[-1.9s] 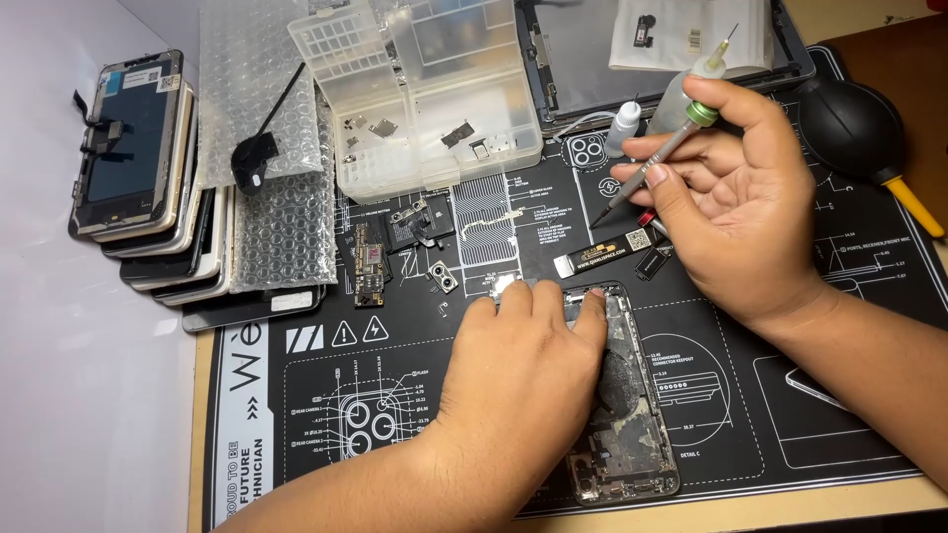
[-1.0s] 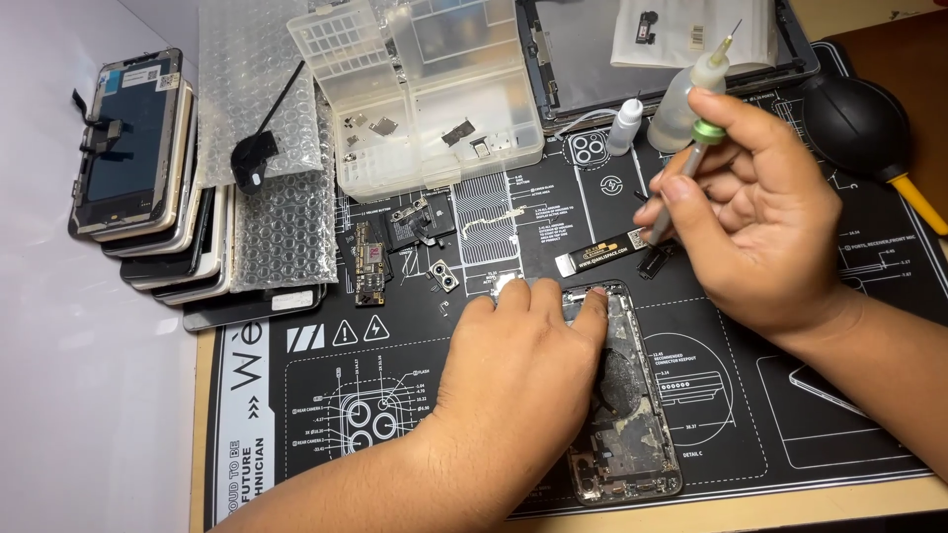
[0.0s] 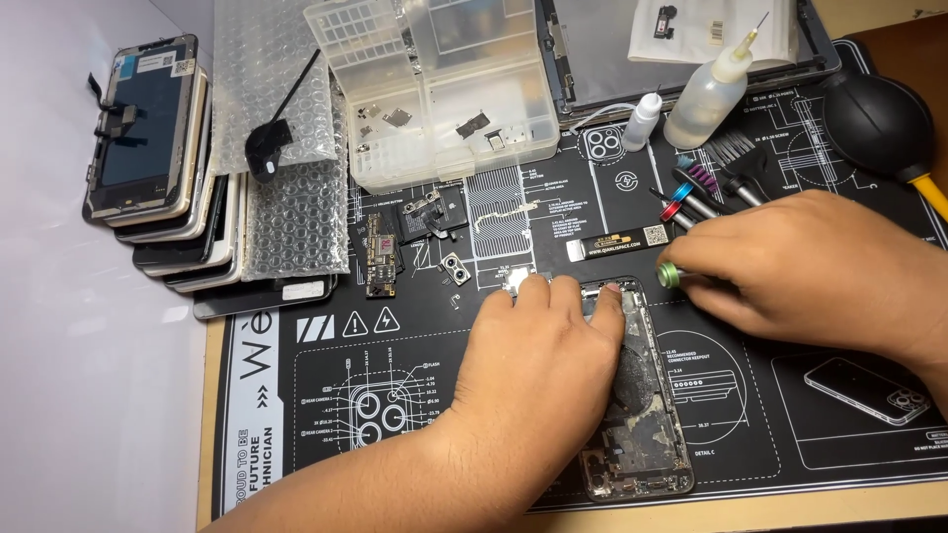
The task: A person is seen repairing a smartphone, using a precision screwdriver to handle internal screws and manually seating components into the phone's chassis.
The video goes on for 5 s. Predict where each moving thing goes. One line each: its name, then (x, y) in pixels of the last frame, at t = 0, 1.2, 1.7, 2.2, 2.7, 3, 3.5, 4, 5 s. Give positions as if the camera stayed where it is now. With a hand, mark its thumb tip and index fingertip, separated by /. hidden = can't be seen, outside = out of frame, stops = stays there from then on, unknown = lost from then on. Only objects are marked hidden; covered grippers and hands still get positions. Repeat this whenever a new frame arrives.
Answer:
precision screwdriver with green cap: (686, 277) (705, 276) (716, 270) (672, 274) (734, 212) (741, 206) (679, 213) (679, 219) (681, 195)
right hand: (699, 290)/(696, 274) (710, 288)/(682, 263) (720, 287)/(721, 275) (680, 286)/(660, 266) (730, 206)/(684, 200) (747, 181)/(712, 183) (672, 259)/(686, 150) (670, 263)/(688, 162) (672, 217)/(699, 119)

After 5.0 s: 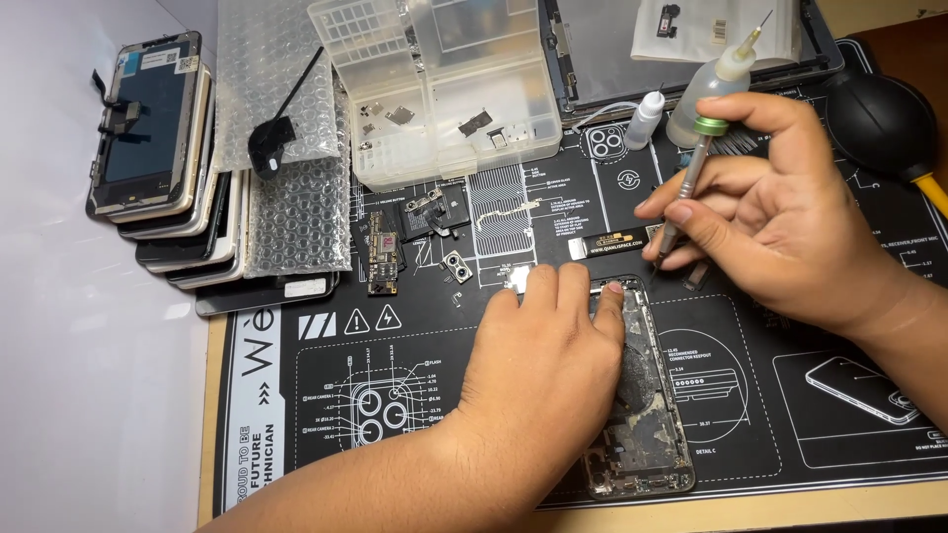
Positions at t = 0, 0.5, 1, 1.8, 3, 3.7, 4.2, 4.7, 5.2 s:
precision screwdriver with green cap: (684, 192) (683, 185) (683, 182) (685, 182) (677, 194) (685, 202) (697, 229) (704, 260) (697, 211)
right hand: (676, 215)/(703, 117) (675, 200)/(698, 111) (683, 191)/(704, 105) (686, 193)/(707, 107) (679, 203)/(702, 122) (692, 219)/(706, 137) (669, 262)/(674, 239) (687, 278)/(665, 270) (682, 262)/(707, 105)

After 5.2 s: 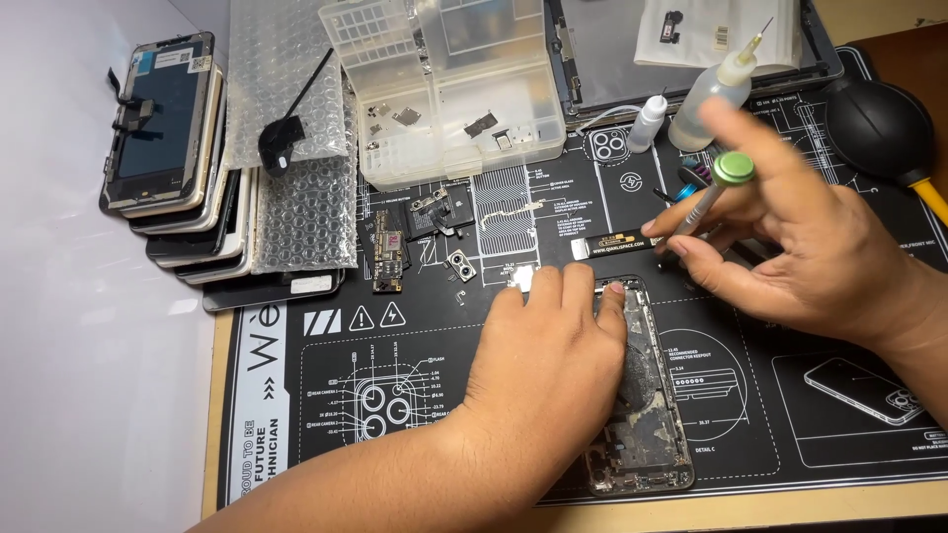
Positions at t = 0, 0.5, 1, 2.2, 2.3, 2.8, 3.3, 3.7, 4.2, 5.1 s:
precision screwdriver with green cap: (698, 212) (694, 197) (687, 197) (677, 192) (675, 193) (679, 193) (669, 211) (675, 204) stops
left hand: (603, 336)/(615, 284) (612, 347)/(617, 308) (608, 345)/(622, 286) (611, 327)/(615, 314) (607, 324)/(615, 310) (604, 324)/(611, 315) (597, 331)/(616, 292) (598, 332)/(612, 297) (599, 332)/(612, 301) (600, 334)/(620, 285)
right hand: (683, 262)/(708, 109) (662, 238)/(737, 121) (656, 240)/(725, 131) (659, 230)/(705, 129) (659, 230)/(703, 132) (659, 232)/(706, 128) (644, 251)/(698, 162) (651, 243)/(713, 142) (663, 240)/(706, 146) (662, 238)/(703, 141)

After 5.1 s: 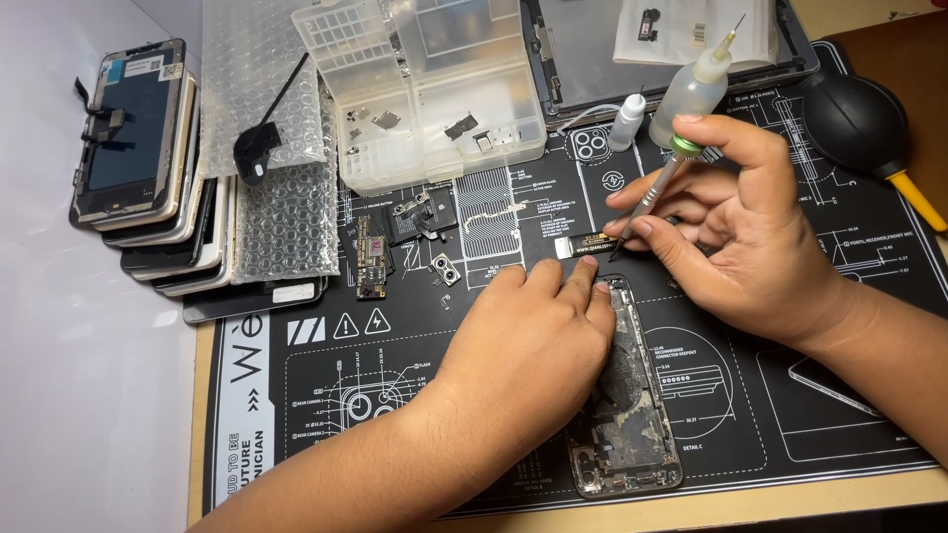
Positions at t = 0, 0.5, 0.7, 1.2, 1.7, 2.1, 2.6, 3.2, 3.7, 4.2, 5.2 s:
precision screwdriver with green cap: (649, 198) (643, 248) (641, 248) (633, 249) (623, 272) (624, 272) (628, 272) (630, 272) (624, 275) (622, 275) (631, 266)
left hand: (585, 333)/(604, 284) (586, 322)/(595, 293) (582, 326)/(594, 297) (581, 324)/(591, 299) (582, 331)/(591, 312) (580, 330)/(588, 316) (584, 330)/(589, 317) (586, 330)/(587, 317) (583, 331)/(587, 310) (580, 335)/(589, 306) (578, 320)/(582, 310)
right hand: (643, 236)/(679, 139) (636, 286)/(671, 209) (634, 286)/(664, 210) (630, 286)/(657, 205) (620, 298)/(643, 257) (621, 299)/(641, 252) (617, 296)/(646, 254) (621, 292)/(655, 256) (630, 293)/(648, 259) (625, 296)/(641, 259) (626, 291)/(655, 250)

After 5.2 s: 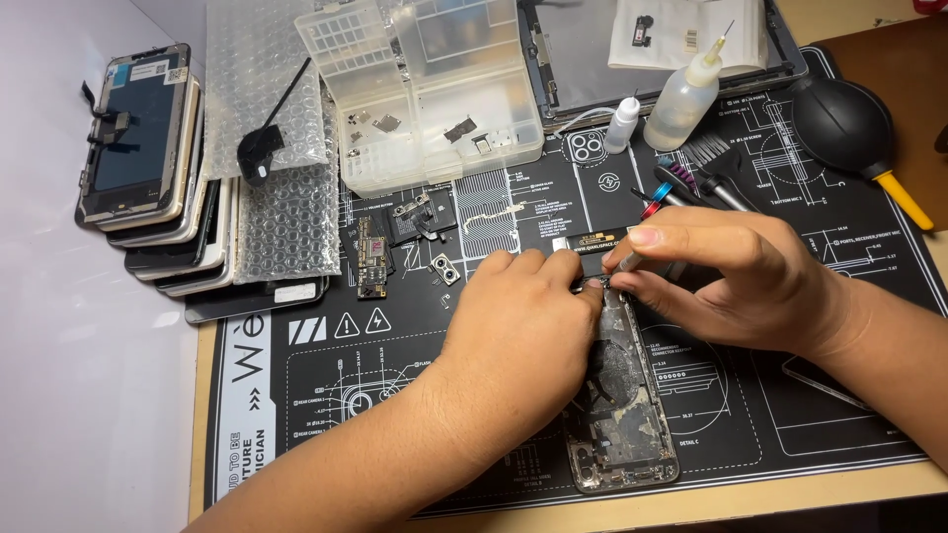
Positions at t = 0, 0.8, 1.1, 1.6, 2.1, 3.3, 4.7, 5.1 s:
precision screwdriver with green cap: (628, 262) (624, 264) (652, 253) (677, 226) (750, 200) (640, 262) (621, 256) (612, 261)
left hand: (577, 317)/(581, 308) (577, 323)/(580, 313) (583, 318)/(587, 303) (588, 331)/(616, 287) (650, 296)/(630, 293) (571, 268)/(554, 273) (577, 272)/(560, 275) (593, 286)/(577, 276)
right hand: (623, 287)/(650, 246) (620, 287)/(644, 248) (647, 280)/(686, 222) (664, 250)/(731, 194) (704, 219)/(844, 160) (632, 287)/(670, 239) (613, 285)/(649, 231) (597, 287)/(636, 247)

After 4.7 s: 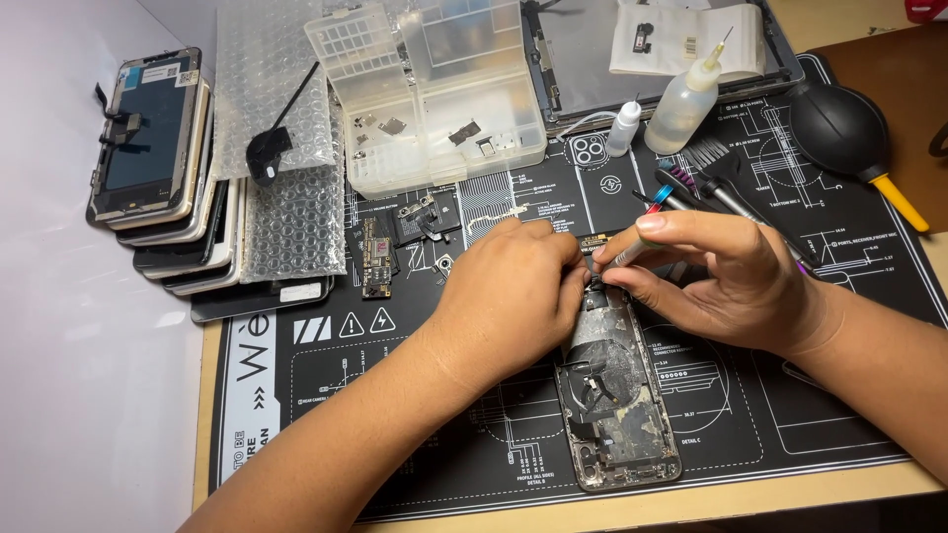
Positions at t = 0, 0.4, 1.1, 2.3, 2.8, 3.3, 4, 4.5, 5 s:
precision screwdriver with green cap: (625, 256) (616, 261) (690, 232) (657, 243) (643, 242) (640, 250) (630, 258) stops
left hand: (581, 273)/(564, 276) (596, 286)/(580, 277) (574, 282)/(577, 280) (588, 297)/(567, 307) (582, 297)/(562, 314) (578, 302)/(567, 316) (580, 299)/(567, 316) (541, 251)/(542, 266) (594, 297)/(571, 288)
right hand: (617, 285)/(653, 231) (601, 287)/(640, 246) (659, 249)/(766, 204) (641, 261)/(683, 205) (628, 272)/(662, 212) (619, 277)/(658, 221) (615, 283)/(646, 232) (631, 278)/(651, 247) (627, 276)/(643, 236)

